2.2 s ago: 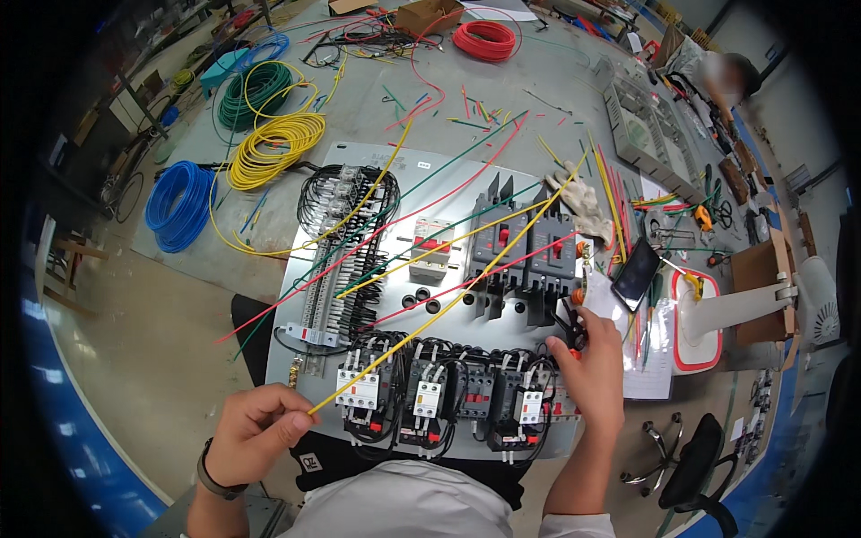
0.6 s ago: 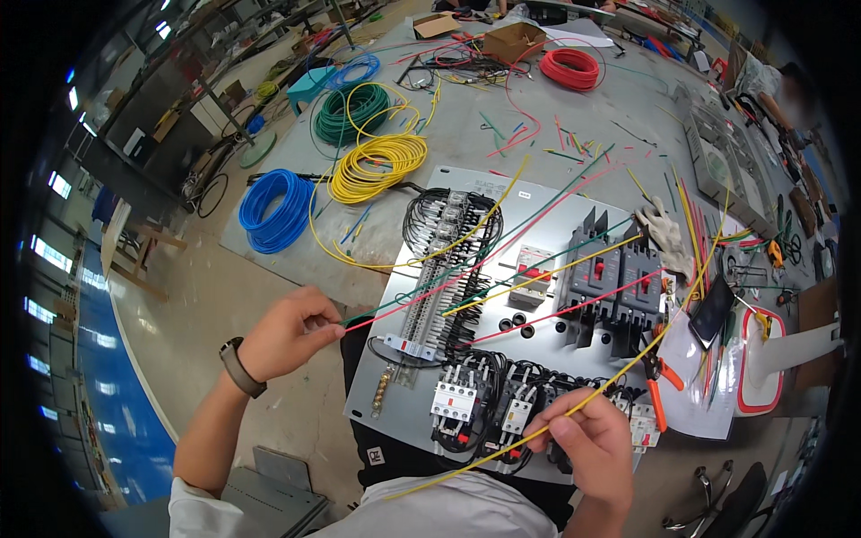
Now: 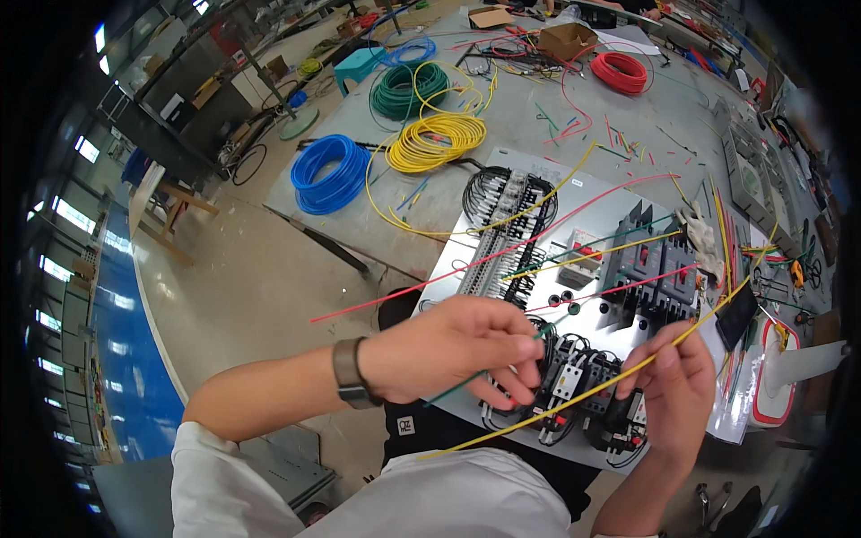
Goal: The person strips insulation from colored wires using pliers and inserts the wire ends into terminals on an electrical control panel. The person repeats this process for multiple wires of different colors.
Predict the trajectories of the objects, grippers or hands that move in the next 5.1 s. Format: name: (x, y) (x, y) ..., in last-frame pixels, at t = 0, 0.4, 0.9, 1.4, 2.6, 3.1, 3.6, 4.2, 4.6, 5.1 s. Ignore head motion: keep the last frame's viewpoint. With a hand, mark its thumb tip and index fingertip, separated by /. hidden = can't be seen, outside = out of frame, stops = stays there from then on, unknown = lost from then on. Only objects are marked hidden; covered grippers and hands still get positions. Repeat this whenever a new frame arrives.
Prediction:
long yellow wire: (612, 381) (608, 361) (592, 354) (614, 351) (675, 385) (654, 388) (646, 390) (666, 379) (677, 336) (638, 288)
long green wire: (558, 323) (603, 344) (611, 341) (612, 348) (673, 395) (651, 394) (643, 397) (662, 387) (670, 375) (641, 343)
left hand: (533, 342)/(539, 355) (566, 368)/(564, 380) (550, 375)/(557, 384) (485, 412)/(497, 407) (566, 407)/(564, 417) (576, 415)/(578, 411) (583, 412)/(578, 406) (574, 403)/(570, 388) (573, 398)/(573, 391) (580, 368)/(577, 366)
right hand: (671, 345)/(654, 345) (703, 290)/(687, 293) (689, 286)/(672, 285) (660, 319)/(638, 314) (609, 411)/(595, 398) (630, 397)/(616, 388) (623, 397)/(611, 385) (600, 398)/(594, 382) (608, 406)/(613, 374) (677, 386)/(691, 349)

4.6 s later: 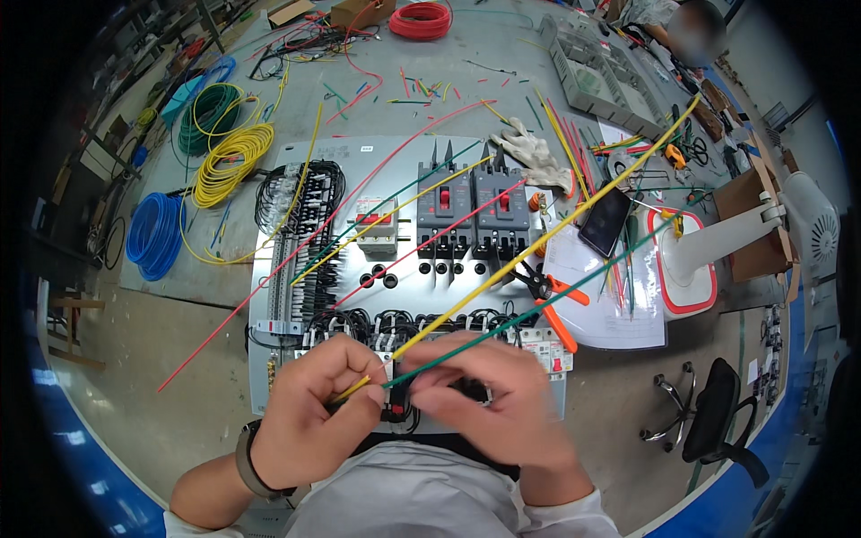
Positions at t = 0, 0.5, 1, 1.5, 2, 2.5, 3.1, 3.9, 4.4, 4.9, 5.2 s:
long yellow wire: (491, 281) (408, 250) (409, 243) (408, 246) (404, 234) (409, 246) (442, 266) (429, 252) (441, 323) (442, 365) (442, 361)
long green wire: (498, 330) (424, 309) (418, 322) (422, 340) (420, 339) (414, 325) (437, 345) (437, 319) (432, 370) (412, 390) (415, 391)
orange-handled wire stripper pliers: (549, 295) (549, 295) (457, 382) (408, 396) (408, 396) (413, 386) (461, 385) (536, 319) (514, 296) stops
left hand: (377, 392)/(371, 386) (356, 364)/(349, 363) (345, 369)/(341, 367) (342, 383)/(337, 375) (341, 385)/(329, 376) (343, 384)/(341, 377) (357, 395)/(362, 391) (340, 384)/(350, 382) (361, 399)/(366, 401) (356, 411)/(356, 407) (353, 409)/(351, 406)
right hand: (421, 391)/(415, 353) (554, 318)/(557, 274) (450, 384)/(444, 324) (411, 398)/(393, 340) (407, 398)/(388, 341) (416, 388)/(397, 340) (411, 409)/(424, 345) (520, 332)/(539, 277) (494, 357)/(475, 337) (488, 388)/(461, 368) (471, 401)/(455, 373)

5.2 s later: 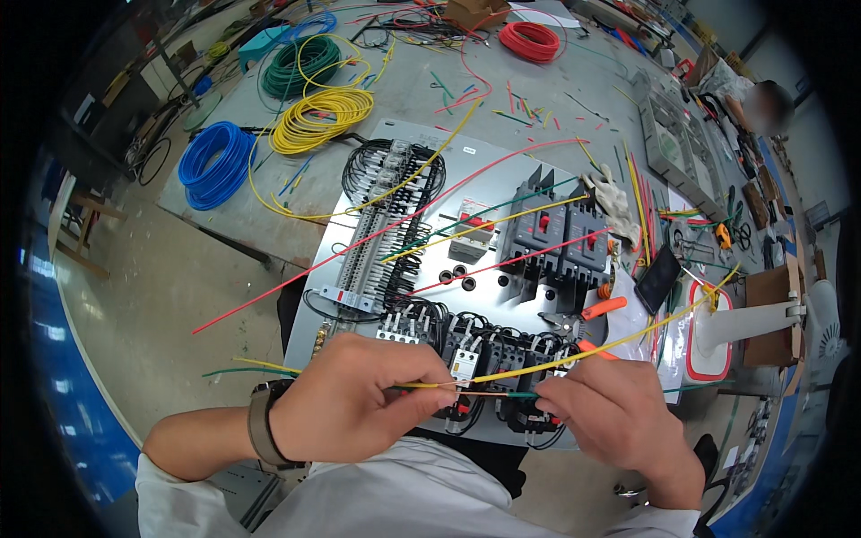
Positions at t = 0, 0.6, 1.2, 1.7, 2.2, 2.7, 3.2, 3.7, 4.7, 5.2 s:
long yellow wire: (522, 371) (520, 377) (520, 374) (522, 280) (499, 266) (490, 278) stops
long green wire: (509, 394) (507, 394) (506, 396) (563, 378) (565, 377) (539, 385) (525, 433) (494, 441) (533, 424) (519, 415)
left hand: (444, 402)/(441, 398) (442, 399)/(439, 395) (441, 393)/(438, 388) (476, 294)/(467, 289) (488, 268)/(486, 260) (507, 394)/(515, 377) (466, 440)/(496, 425) (432, 440)/(474, 430) (368, 437)/(368, 440) (371, 437)/(371, 438)
right hand: (547, 412)/(548, 385) (573, 401)/(571, 384) (547, 418)/(547, 399) (614, 401)/(615, 388) (608, 399)/(610, 384) (605, 410)/(607, 391) (585, 445)/(584, 426) (542, 458)/(546, 435) (714, 365)/(699, 333) (646, 375)/(639, 361)

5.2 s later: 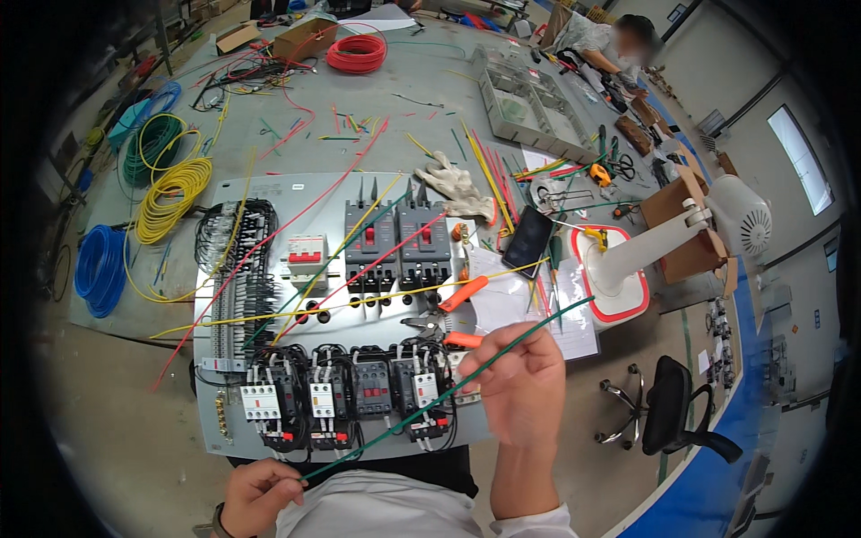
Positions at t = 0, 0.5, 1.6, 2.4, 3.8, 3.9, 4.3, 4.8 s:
long green wire: (397, 428) (338, 404) (360, 339) (357, 336) (279, 427) (285, 420) (309, 371) (354, 369)
left hand: (292, 482)/(295, 484) (308, 446)/(293, 401) (348, 381)/(343, 370) (357, 372)/(339, 364) (362, 152)/(356, 145) (366, 155)/(351, 145) (353, 220)/(353, 258) (413, 306)/(385, 281)
right hand: (502, 356)/(494, 343) (320, 436)/(308, 416) (316, 432)/(323, 421) (319, 431)/(331, 424) (278, 464)/(282, 468) (279, 462)/(283, 467) (297, 460)/(287, 446) (343, 385)/(338, 371)

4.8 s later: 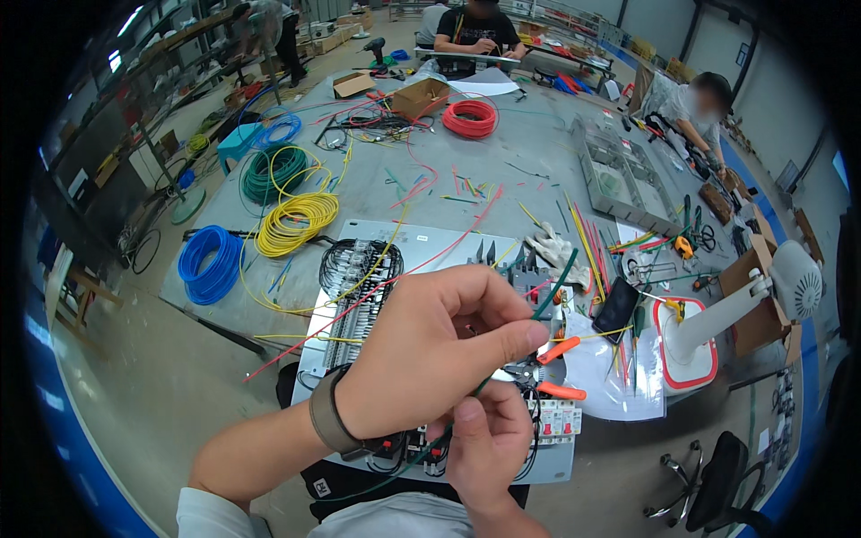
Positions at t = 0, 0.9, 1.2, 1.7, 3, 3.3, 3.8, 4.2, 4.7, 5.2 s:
long green wire: (480, 386) (513, 355) (511, 352) (501, 381) hidden hidden (486, 386) (524, 390) (529, 410) (551, 423)
orange-handled wire stripper pliers: (541, 373) (541, 373) (541, 373) (541, 373) hidden hidden (541, 373) (547, 362) (670, 365) (614, 381)
left hand: (539, 341)/(519, 324) (527, 363)/(514, 358) (527, 364)/(503, 356) (522, 352)/(514, 360) (545, 194)/(538, 204) (524, 277)/(524, 303) (473, 400)/(501, 369) (514, 404)/(533, 399) (520, 416)/(530, 426) (537, 429)/(552, 436)
right hand: (464, 400)/(459, 390) (488, 402)/(480, 403) (484, 397)/(479, 403) (492, 401)/(481, 402) (370, 467)/(365, 469) (376, 469)/(372, 469) (563, 383)/(565, 366) (555, 388)/(554, 379) (678, 382)/(676, 336) (626, 397)/(613, 355)

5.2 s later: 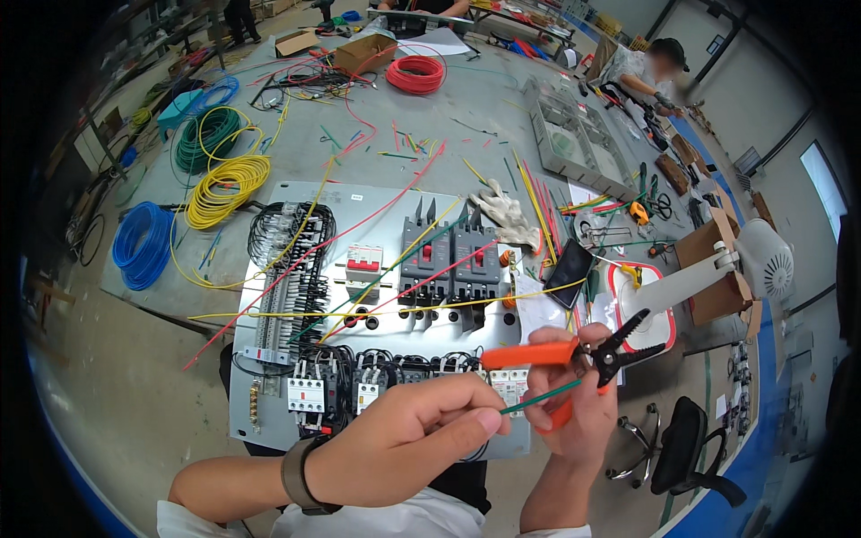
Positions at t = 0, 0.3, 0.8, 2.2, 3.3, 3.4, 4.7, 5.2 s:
long green wire: (509, 410) (523, 416) (526, 440) (539, 421) (529, 426) (527, 426) (527, 415) hidden
orange-handled wire stripper pliers: (581, 360) (584, 388) (562, 396) (547, 437) (536, 433) (533, 433) (542, 434) (593, 417)
left hand: (492, 419)/(510, 424) (503, 427)/(517, 434) (506, 451)/(509, 458) (522, 435)/(526, 437) (519, 434)/(524, 429) (516, 435)/(522, 430) (519, 427)/(523, 422) (539, 414)/(522, 402)
right hand: (594, 377)/(576, 328) (560, 415)/(546, 373) (539, 414)/(519, 417) (522, 445)/(523, 408) (524, 432)/(543, 397) (523, 433)/(541, 398) (517, 435)/(530, 414) (558, 413)/(572, 395)

